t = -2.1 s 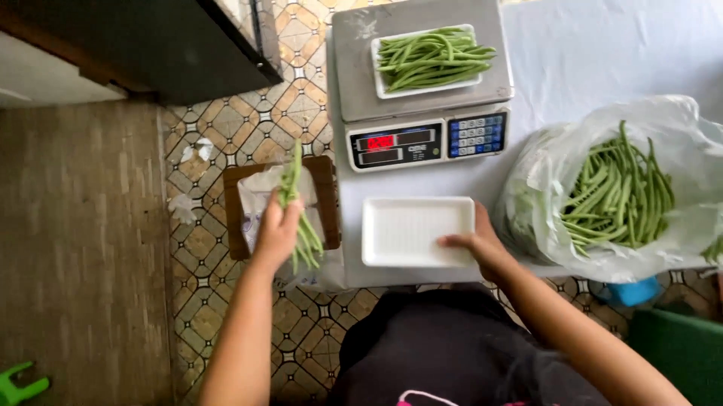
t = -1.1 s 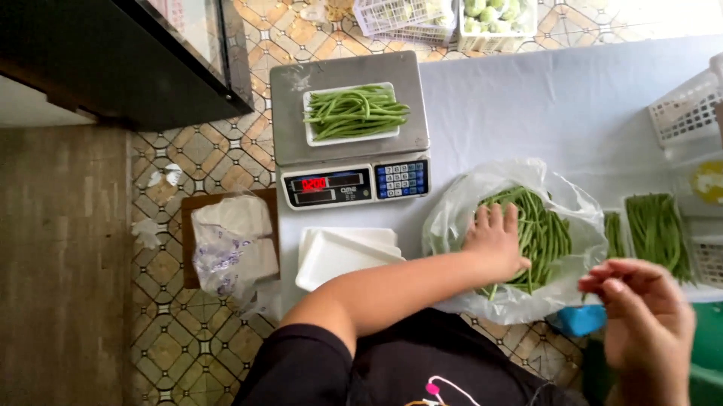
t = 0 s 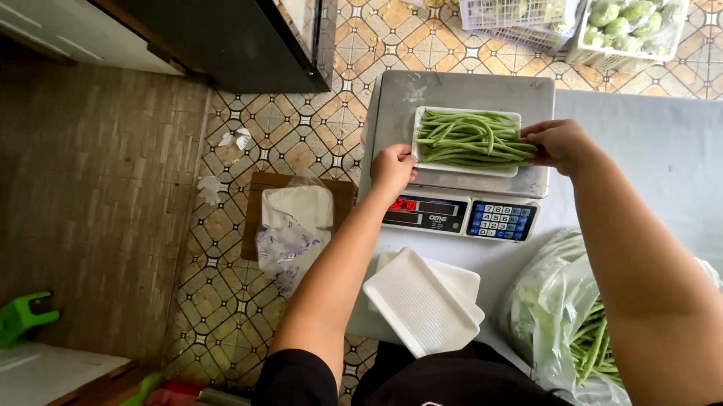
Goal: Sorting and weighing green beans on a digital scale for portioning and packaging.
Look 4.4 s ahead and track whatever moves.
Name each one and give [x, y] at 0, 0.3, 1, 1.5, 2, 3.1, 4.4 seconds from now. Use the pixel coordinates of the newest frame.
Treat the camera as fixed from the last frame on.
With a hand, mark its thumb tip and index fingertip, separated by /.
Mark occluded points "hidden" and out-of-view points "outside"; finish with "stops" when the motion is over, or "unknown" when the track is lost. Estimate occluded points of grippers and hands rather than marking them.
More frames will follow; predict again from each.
white tray of green beans, some curved: [469, 141] [468, 141] [564, 199] outside outside [671, 146] [712, 163]
left hand: [412, 157]/[413, 150] [409, 159]/[409, 148] [471, 192]/[479, 178] [683, 170]/[672, 163] [561, 223]/[542, 202] [370, 353]/[364, 342] [530, 263]/[528, 257]
right hand: [530, 139]/[520, 138] [534, 145]/[522, 141] [666, 194]/[641, 201] outside outside [718, 181]/[694, 185] outside

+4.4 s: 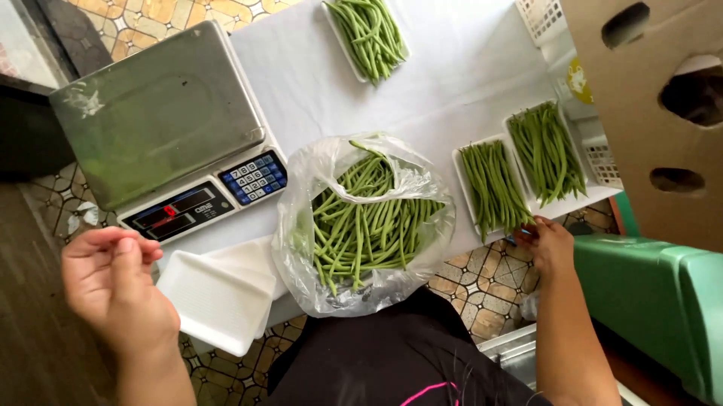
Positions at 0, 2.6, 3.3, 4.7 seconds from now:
white tray of straight green beans: [493, 186] [412, 9] stops
white tray of green beans: [546, 152] [546, 152] [534, 140] [508, 57]
left hand: [127, 241]/[115, 239] [113, 270]/[112, 254] [151, 275]/[146, 272] [325, 26]/[330, 61]
right hand: [536, 220]/[533, 217] [586, 233]/[582, 229] [572, 169]/[566, 172] outside

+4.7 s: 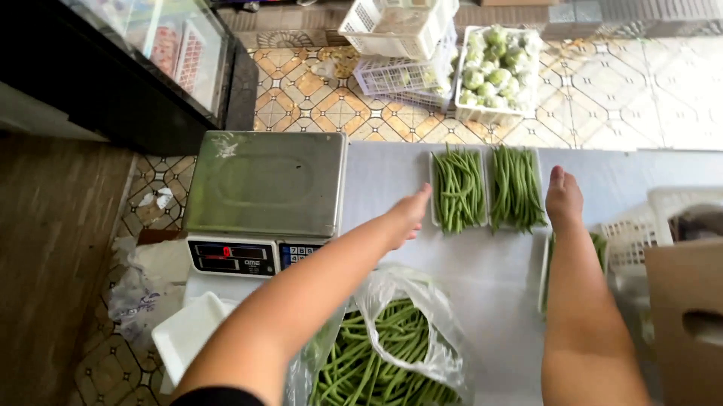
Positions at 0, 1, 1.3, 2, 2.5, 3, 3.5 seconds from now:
white tray of green beans: [572, 271] [572, 271] [572, 271] [575, 277] [572, 277] [566, 220] [571, 190]
left hand: [426, 184]/[417, 203] [410, 168]/[404, 186] [419, 196]/[416, 179] [250, 279]/[254, 266] [240, 286]/[250, 278] [228, 298]/[240, 290] [220, 303]/[231, 295]
right hand: [560, 166]/[558, 179] [535, 175]/[540, 176] [616, 367]/[625, 358] [613, 328]/[604, 316] [598, 323]/[599, 317] [594, 263]/[596, 254] [606, 249]/[597, 234]

